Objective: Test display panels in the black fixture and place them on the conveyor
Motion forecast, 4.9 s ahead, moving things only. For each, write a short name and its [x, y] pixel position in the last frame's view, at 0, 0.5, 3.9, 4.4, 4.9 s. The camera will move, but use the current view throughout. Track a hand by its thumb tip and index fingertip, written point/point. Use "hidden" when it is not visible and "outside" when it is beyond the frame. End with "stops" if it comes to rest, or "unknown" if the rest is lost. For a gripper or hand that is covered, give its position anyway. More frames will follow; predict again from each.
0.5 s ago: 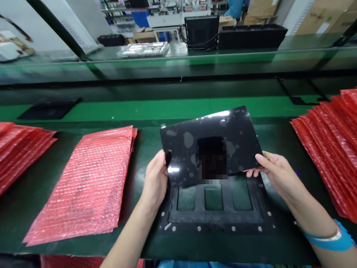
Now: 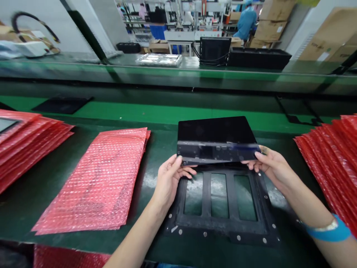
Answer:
black display panel: [218, 141] [209, 112] [162, 120] stops
black display panel: hidden hidden [77, 197] [189, 204] [189, 201]
left hand: [186, 157]/[187, 161] [185, 162]/[195, 160] [57, 228]/[31, 225] [168, 224]/[158, 210] [172, 218]/[160, 209]
right hand: [252, 153]/[254, 153] [229, 113]/[230, 117] outside [229, 195]/[225, 192] [252, 198]/[253, 203]

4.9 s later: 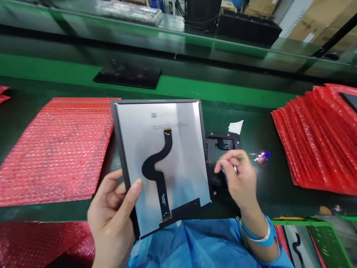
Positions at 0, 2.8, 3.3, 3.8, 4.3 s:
black display panel: [163, 164] [212, 167] [204, 166] [200, 164] [199, 163]
left hand: [143, 179]/[129, 172] [170, 171]/[174, 152] [169, 168]/[174, 153] [177, 163]/[179, 152] [234, 195]/[237, 180]
right hand: [226, 158]/[226, 163] [231, 153]/[231, 147] unknown

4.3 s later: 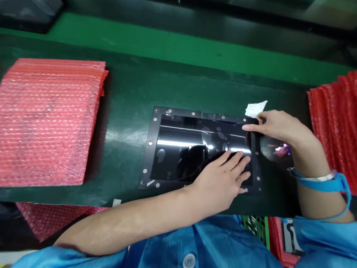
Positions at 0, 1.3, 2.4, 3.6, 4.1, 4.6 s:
black display panel: [204, 151] [215, 150] [205, 108] [213, 36] [191, 31] [191, 31]
thin black bezel frame: hidden [333, 42] [333, 42] [333, 42] [303, 43] [246, 36]
left hand: [242, 191]/[247, 174] [199, 115]/[193, 94] [136, 85]/[144, 92] [180, 125]/[177, 99] [180, 125]/[177, 104] [173, 112]/[169, 112]

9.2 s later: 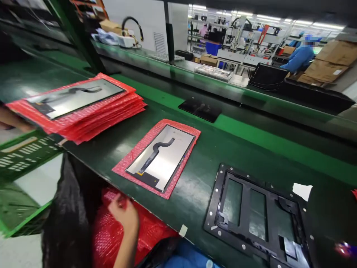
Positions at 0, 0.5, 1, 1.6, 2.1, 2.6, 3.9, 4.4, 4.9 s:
black display panel: [162, 156] [164, 153] [162, 139] [256, 189] [233, 172] [249, 191] [284, 224] [288, 227] [291, 230]
pink bubble wrap bag: [126, 227] [136, 252] [136, 252] hidden hidden hidden hidden hidden hidden
left hand: [114, 188]/[103, 185] [156, 144]/[155, 144] [152, 130]/[141, 135] [298, 195]/[258, 172] [242, 163]/[233, 154] [261, 192]/[249, 177] [232, 215]/[229, 183] [229, 214]/[233, 195] [229, 213]/[233, 197]

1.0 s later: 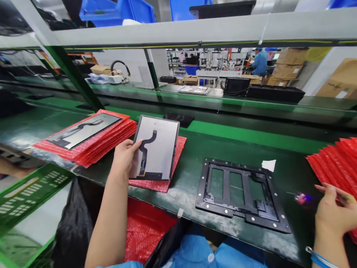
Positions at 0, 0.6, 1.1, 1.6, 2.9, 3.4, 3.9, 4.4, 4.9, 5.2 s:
black display panel: [156, 148] [227, 169] [211, 162] [222, 172] [253, 191] [260, 195] [260, 196] [256, 194] [247, 190] [249, 188]
left hand: [147, 141]/[139, 146] [231, 156]/[217, 153] [208, 150]/[204, 147] [219, 164]/[216, 159] [213, 193]/[210, 172] [213, 194]/[215, 180] [212, 193]/[216, 182] [211, 190]/[215, 181] [209, 184]/[213, 178] [209, 184]/[213, 178]
right hand: [325, 187]/[321, 190] [261, 168]/[258, 168] [307, 185]/[309, 197] [247, 194]/[236, 182] unknown

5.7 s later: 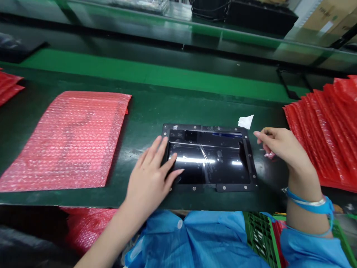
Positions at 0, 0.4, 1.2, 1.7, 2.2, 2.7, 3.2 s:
black display panel: [206, 158] [205, 159] [213, 155] [210, 152] [203, 130] [198, 123] [205, 116]
left hand: [179, 167]/[180, 156] [244, 192]/[248, 175] [216, 134]/[214, 121] [183, 118]/[179, 106] [159, 95]/[150, 115] [152, 97]/[146, 111] [156, 94]/[158, 112]
right hand: [255, 132]/[260, 146] [233, 134]/[251, 137] [241, 123]/[242, 133] [247, 123]/[244, 136] [247, 126]/[238, 130] [244, 123]/[240, 142] [246, 123]/[240, 130]

